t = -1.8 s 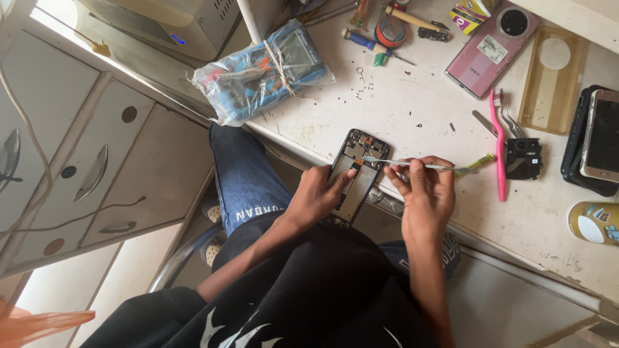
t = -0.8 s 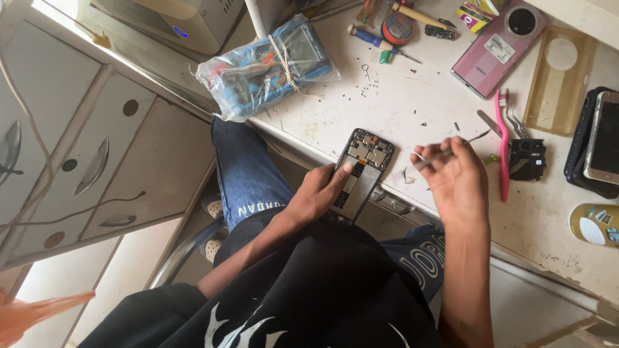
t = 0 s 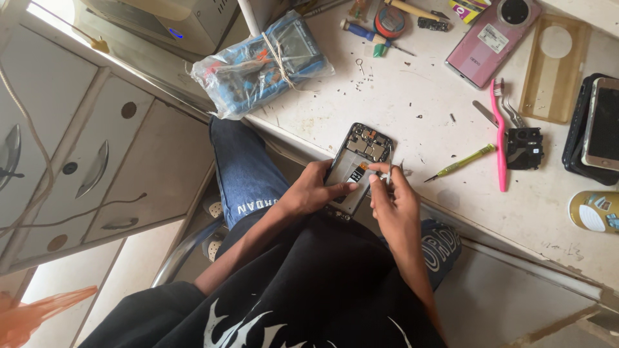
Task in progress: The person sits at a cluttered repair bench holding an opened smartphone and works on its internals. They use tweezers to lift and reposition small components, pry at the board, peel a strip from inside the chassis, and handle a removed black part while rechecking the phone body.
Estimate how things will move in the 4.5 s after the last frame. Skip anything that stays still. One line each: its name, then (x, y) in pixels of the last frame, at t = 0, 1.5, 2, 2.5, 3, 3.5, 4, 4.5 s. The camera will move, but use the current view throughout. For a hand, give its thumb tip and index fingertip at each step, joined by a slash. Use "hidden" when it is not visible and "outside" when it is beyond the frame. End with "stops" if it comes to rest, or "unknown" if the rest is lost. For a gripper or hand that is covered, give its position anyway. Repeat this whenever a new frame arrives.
thin metal pry tool: (390, 176) hidden (400, 161) (447, 163) (399, 192) (384, 197) (381, 199) (415, 191)
left hand: (356, 187)/(350, 176) (350, 163)/(342, 181) (350, 162)/(338, 180) (352, 163)/(344, 183) (351, 159)/(349, 178) (355, 146)/(347, 173) (357, 144)/(346, 171) (355, 151)/(345, 177)
right hand: (371, 178)/(369, 168) (374, 164)/(383, 143) (369, 166)/(389, 149) (452, 162)/(436, 161) (399, 197)/(403, 189) (379, 208)/(383, 196) (378, 208)/(378, 195) (415, 200)/(417, 190)

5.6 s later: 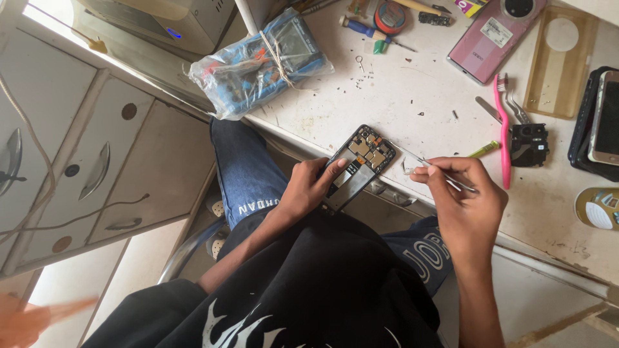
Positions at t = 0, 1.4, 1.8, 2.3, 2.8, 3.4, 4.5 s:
thin metal pry tool: (433, 168) (443, 194) (432, 178) (415, 179) hidden hidden hidden
right hand: (432, 168)/(433, 165) (455, 185)/(436, 189) (423, 167)/(411, 169) (395, 167)/(398, 157) (370, 166)/(387, 148) (372, 163)/(387, 153) (364, 151)/(379, 129)

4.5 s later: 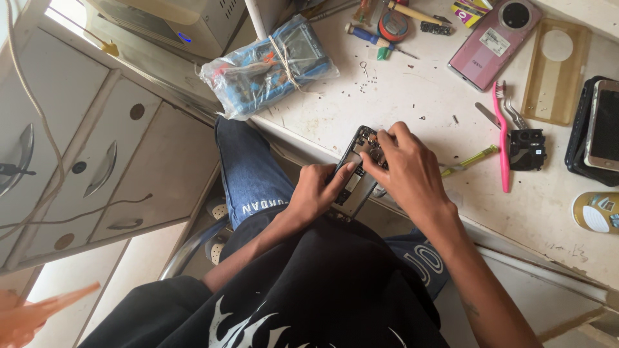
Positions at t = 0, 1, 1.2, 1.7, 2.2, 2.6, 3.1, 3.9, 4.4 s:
opened black smartphone: (355, 175) (355, 177) (357, 180) (357, 180) (357, 180) (359, 179) (360, 179) stops
thin metal pry tool: hidden (410, 150) (410, 148) (410, 151) (413, 145) (408, 149) (408, 145) (421, 167) (523, 184)
right hand: (365, 156)/(381, 134) (354, 173)/(380, 150) (363, 155)/(380, 152) (360, 158)/(376, 146) (354, 167)/(377, 151) (355, 171)/(379, 153) (357, 172)/(382, 148) (407, 151)/(406, 135) (568, 164)/(507, 162)

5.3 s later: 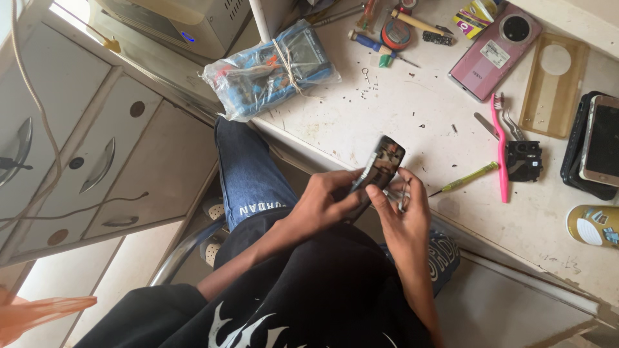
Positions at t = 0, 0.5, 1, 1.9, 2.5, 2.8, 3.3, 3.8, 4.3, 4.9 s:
opened black smartphone: (374, 177) (381, 179) (367, 187) (358, 201) (356, 203) (362, 196) (371, 178) (375, 151) (367, 152) (365, 159)
thin metal pry tool: (403, 195) (412, 191) (406, 184) hidden hidden (451, 104) stops
left hand: (361, 195)/(365, 170) (366, 204)/(374, 177) (357, 178)/(364, 162) (359, 209)/(366, 211) (364, 215)/(369, 219) (349, 208)/(359, 212) (342, 196)/(359, 196) (331, 180)/(341, 186) (323, 172)/(327, 184) (334, 179)/(323, 190)
right hand: (373, 186)/(392, 171) (375, 181)/(388, 176) (381, 186)/(384, 180) (355, 195)/(348, 194) (379, 154)/(394, 136) (325, 196)/(311, 165) (314, 194)/(299, 160) (319, 147)/(313, 105) (308, 138)/(305, 92) (324, 132)/(316, 83)

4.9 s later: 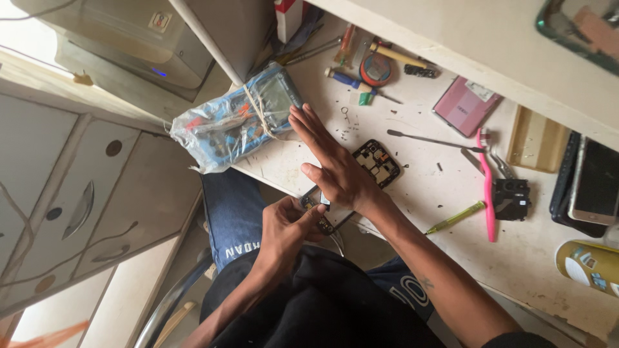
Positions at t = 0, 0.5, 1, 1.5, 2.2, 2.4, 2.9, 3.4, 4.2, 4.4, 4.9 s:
opened black smartphone: (352, 188) (349, 181) (350, 174) (363, 175) (377, 177) (380, 178) (379, 176) (373, 180) (373, 173) (376, 169) (395, 172)
left hand: (322, 206)/(312, 216) (326, 196)/(311, 211) (325, 189)/(317, 198) (333, 194)/(334, 201) (335, 215)/(348, 171) (351, 203)/(368, 168) (347, 215)/(368, 173) (336, 229)/(370, 182) (337, 208)/(369, 172) (348, 197)/(373, 163) (354, 213)/(355, 168)
right hand: (307, 166)/(297, 114) (323, 154)/(310, 92) (322, 146)/(312, 92) (379, 208)/(380, 193) (374, 226)/(383, 175) (372, 219)/(386, 181) (366, 224)/(378, 185) (363, 235)/(380, 207) (354, 213)/(378, 180) (367, 210)/(382, 170) (393, 208)/(403, 178)

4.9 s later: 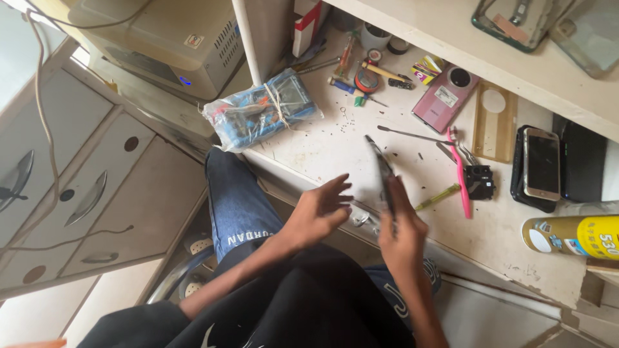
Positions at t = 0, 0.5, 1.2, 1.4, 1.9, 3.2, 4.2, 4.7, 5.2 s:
opened black smartphone: (383, 177) (386, 191) (376, 204) (373, 205) (367, 210) (359, 218) (363, 222) (370, 226) (372, 225)
left hand: (348, 209)/(348, 172) (367, 182)/(353, 175) (363, 176)/(343, 166) (360, 178)/(340, 158) (358, 198)/(357, 156) (348, 205)/(351, 193) (350, 208)/(348, 170) (348, 218)/(345, 166) (351, 219)/(344, 165)
right hand: (383, 209)/(390, 183) (404, 229)/(393, 205) (383, 243)/(375, 220) (375, 249)/(374, 221) (369, 254)/(373, 219) (345, 256)/(374, 214) (350, 259)/(383, 215) (358, 264)/(395, 222) (357, 262)/(379, 227)

